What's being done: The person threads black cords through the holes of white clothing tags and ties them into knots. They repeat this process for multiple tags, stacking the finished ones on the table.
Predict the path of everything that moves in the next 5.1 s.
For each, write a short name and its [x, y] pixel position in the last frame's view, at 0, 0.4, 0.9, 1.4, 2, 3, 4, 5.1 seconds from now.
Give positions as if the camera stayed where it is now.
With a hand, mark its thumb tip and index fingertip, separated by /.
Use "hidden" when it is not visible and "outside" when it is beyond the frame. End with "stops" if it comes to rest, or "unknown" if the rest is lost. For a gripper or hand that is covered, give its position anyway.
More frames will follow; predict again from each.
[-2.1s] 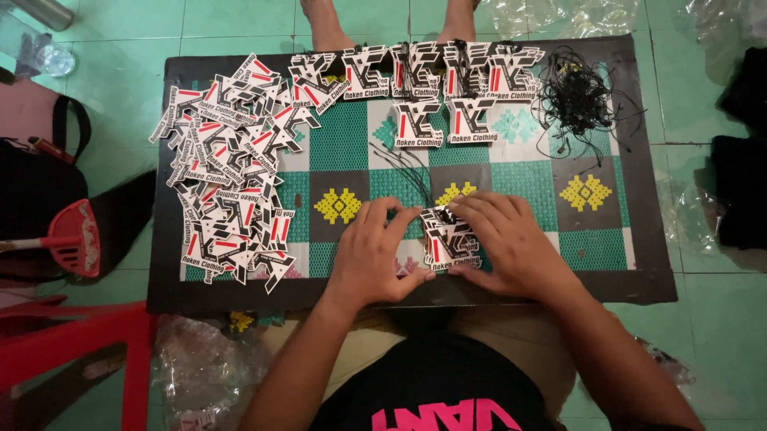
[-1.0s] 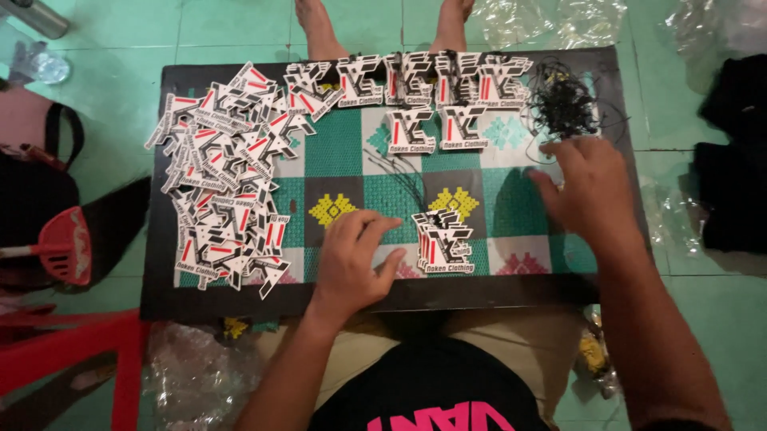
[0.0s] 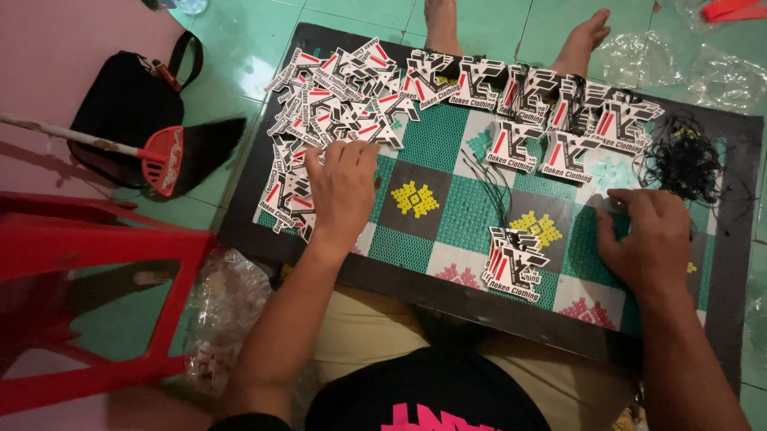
white clothing tag: hidden [468, 186] [538, 258] [505, 240] [513, 245] [514, 248] [515, 248] [522, 252]
black cord: hidden hidden hidden hidden [685, 200] [761, 182] [677, 258] [544, 256]
left hand: [371, 155]/[374, 151] [445, 195]/[433, 210] [537, 261]/[535, 225] [500, 240]/[487, 239] [502, 250]/[492, 247] [504, 252]/[493, 249] [502, 252]/[491, 251] [508, 253]/[500, 249]
right hand: [602, 214]/[615, 193] [559, 246]/[551, 223] [553, 266]/[549, 252] [677, 223]/[690, 215] [682, 213]/[695, 217] [766, 217]/outside [677, 274]/[685, 245] [547, 263]/[555, 261]

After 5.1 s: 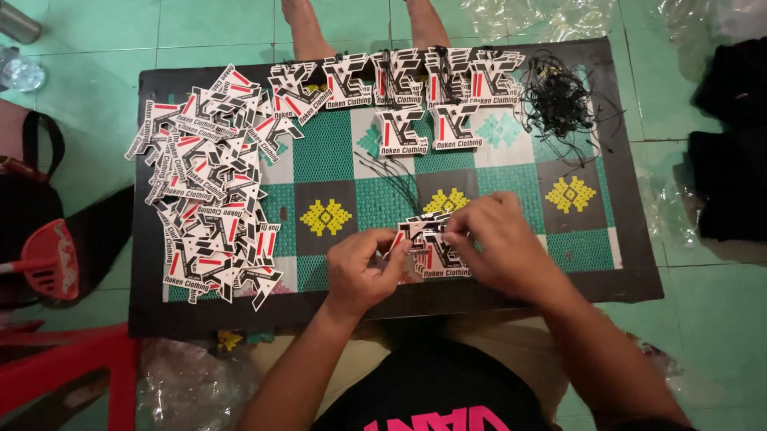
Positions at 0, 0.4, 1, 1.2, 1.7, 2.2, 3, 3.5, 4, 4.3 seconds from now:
white clothing tag: [419, 236] [415, 233] [416, 234] [416, 234] [416, 230] [419, 232] [430, 235] [413, 279] [436, 286] [469, 291]
black cord: [442, 231] [424, 232] [419, 235] [419, 235] [424, 226] [421, 230] [414, 242] [413, 249] [411, 248] [426, 223]
left hand: [406, 242]/[398, 240] [410, 242]/[400, 240] [414, 249]/[405, 243] [415, 249]/[406, 243] [403, 243]/[395, 239] [406, 242]/[396, 241] [412, 251]/[409, 248] [406, 258]/[411, 245] [391, 238]/[393, 225] [382, 196]/[388, 181]
right hand: [447, 237]/[452, 233] [430, 233]/[437, 232] [429, 231]/[434, 230] [427, 229]/[434, 230] [432, 231]/[433, 226] [427, 231]/[435, 230] [424, 235]/[434, 224] [417, 257]/[418, 252] [442, 277]/[445, 272] [476, 278]/[474, 276]

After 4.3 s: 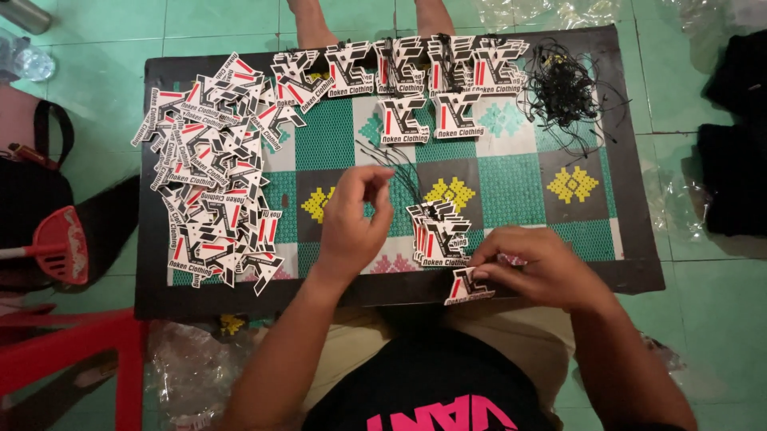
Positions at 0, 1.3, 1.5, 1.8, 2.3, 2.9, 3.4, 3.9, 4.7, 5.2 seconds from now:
white clothing tag: [469, 285] [453, 251] [454, 252] [453, 250] [463, 266] stops
white clothing tag: hidden hidden hidden hidden hidden hidden [455, 265] [492, 217] [436, 203] [442, 202]
black cord: [425, 215] [416, 184] [416, 184] [415, 184] hidden hidden hidden hidden hidden hidden
black cord: hidden hidden hidden hidden hidden hidden hidden hidden [614, 137] [665, 107]
left hand: [382, 189]/[387, 173] [393, 155]/[398, 142] [392, 156]/[397, 142] [390, 153]/[395, 140] [318, 194]/[292, 169] [246, 200]/[254, 195] [447, 258]/[453, 244] [456, 217]/[460, 220] [422, 206]/[414, 203] [420, 200]/[413, 199]
right hand: [474, 271]/[473, 269] [458, 248]/[456, 233] [461, 247]/[458, 230] [457, 260]/[458, 232] [476, 247]/[479, 226] [500, 238]/[504, 219] [464, 273]/[463, 261] [500, 262]/[512, 233] [631, 142]/[636, 146] [713, 101]/[703, 92]

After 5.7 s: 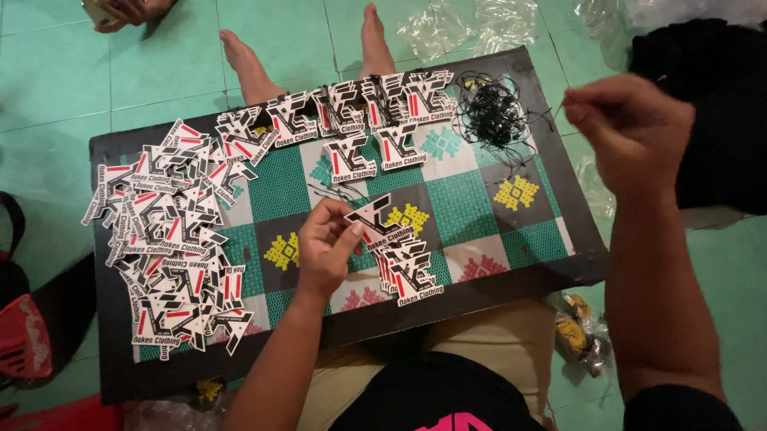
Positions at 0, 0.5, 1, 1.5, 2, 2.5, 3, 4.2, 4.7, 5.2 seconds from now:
stack of corded clothing tags: [407, 268] [407, 268] [407, 268] [407, 268] [407, 268] [407, 268] [407, 268] [404, 260] [401, 258] [393, 256]
white clothing tag: [379, 221] [392, 226] [402, 231] [402, 225] [402, 240] [403, 263] [415, 265] [411, 269] [407, 267] [405, 264]
black cord: [550, 119] [476, 195] [407, 229] [398, 228] [398, 237] [401, 246] [389, 239] [371, 215] hidden hidden
left hand: [360, 225]/[354, 223] [373, 229]/[366, 219] [393, 239]/[383, 227] [394, 240]/[391, 229] [392, 246]/[394, 235] [394, 252]/[402, 242] [357, 222]/[360, 219] [361, 229]/[379, 204] [366, 223]/[372, 217] [371, 220]/[368, 218]
right hand: [566, 105]/[577, 95] [482, 185]/[474, 176] [411, 231]/[415, 227] [404, 227]/[411, 228] [408, 229]/[417, 213] [407, 249]/[411, 250] [425, 252]/[427, 251] [423, 310]/[400, 222] [420, 297]/[387, 223] [420, 296]/[384, 222]

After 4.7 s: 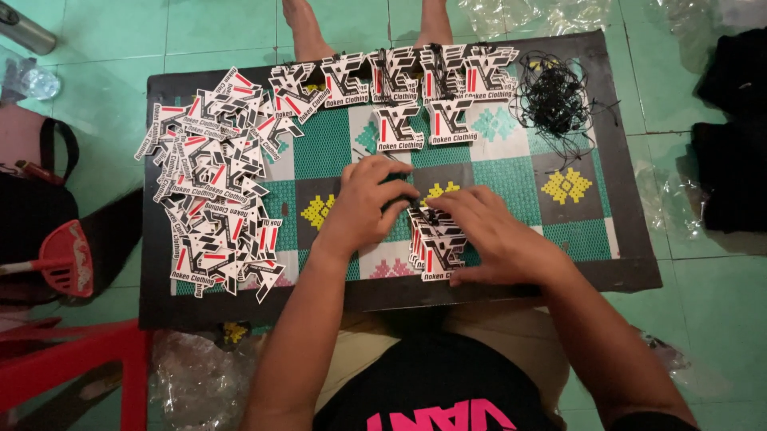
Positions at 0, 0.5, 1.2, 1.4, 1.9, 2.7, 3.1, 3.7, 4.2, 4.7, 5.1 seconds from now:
stack of corded clothing tags: [437, 242] [429, 238] [437, 224] [440, 222] [446, 217] [441, 189] [446, 211] [444, 210] [445, 210] [444, 215] [443, 217]
left hand: [408, 202]/[416, 196] [414, 199]/[410, 196] [414, 206]/[420, 202] [415, 202]/[423, 198] [411, 200]/[421, 202] [400, 175]/[411, 175] [413, 190]/[421, 189] [419, 199]/[428, 198] [421, 200]/[431, 201] [421, 204]/[430, 205] [424, 210]/[430, 213]
right hand: [453, 284]/[431, 204] [452, 283]/[427, 203] [444, 248]/[439, 213] [447, 240]/[439, 205] [458, 232]/[445, 199] [456, 204]/[446, 173] [454, 229]/[446, 193] [453, 225]/[443, 186] [460, 225]/[457, 180] [418, 236]/[449, 191] [425, 228]/[440, 196]

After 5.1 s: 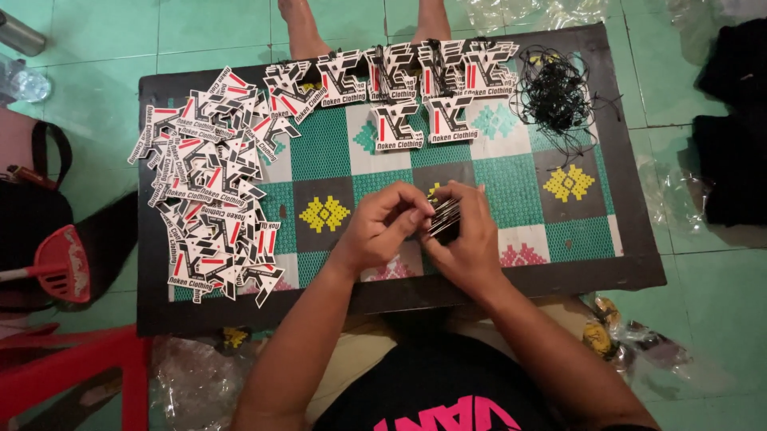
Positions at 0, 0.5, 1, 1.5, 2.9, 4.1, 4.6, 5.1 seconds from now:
left hand: [423, 211]/[430, 213] [413, 216]/[424, 219] [414, 227]/[409, 209] [401, 208]/[396, 211] [399, 207]/[413, 190] [441, 242]/[418, 228] [427, 210]/[433, 200] [417, 201]/[416, 197]
right hand: [425, 228]/[439, 195] [409, 229]/[428, 201] [423, 224]/[430, 187] [436, 232]/[435, 180] [418, 234]/[428, 174] [439, 204]/[434, 165] [461, 226]/[432, 160] [459, 226]/[434, 160]

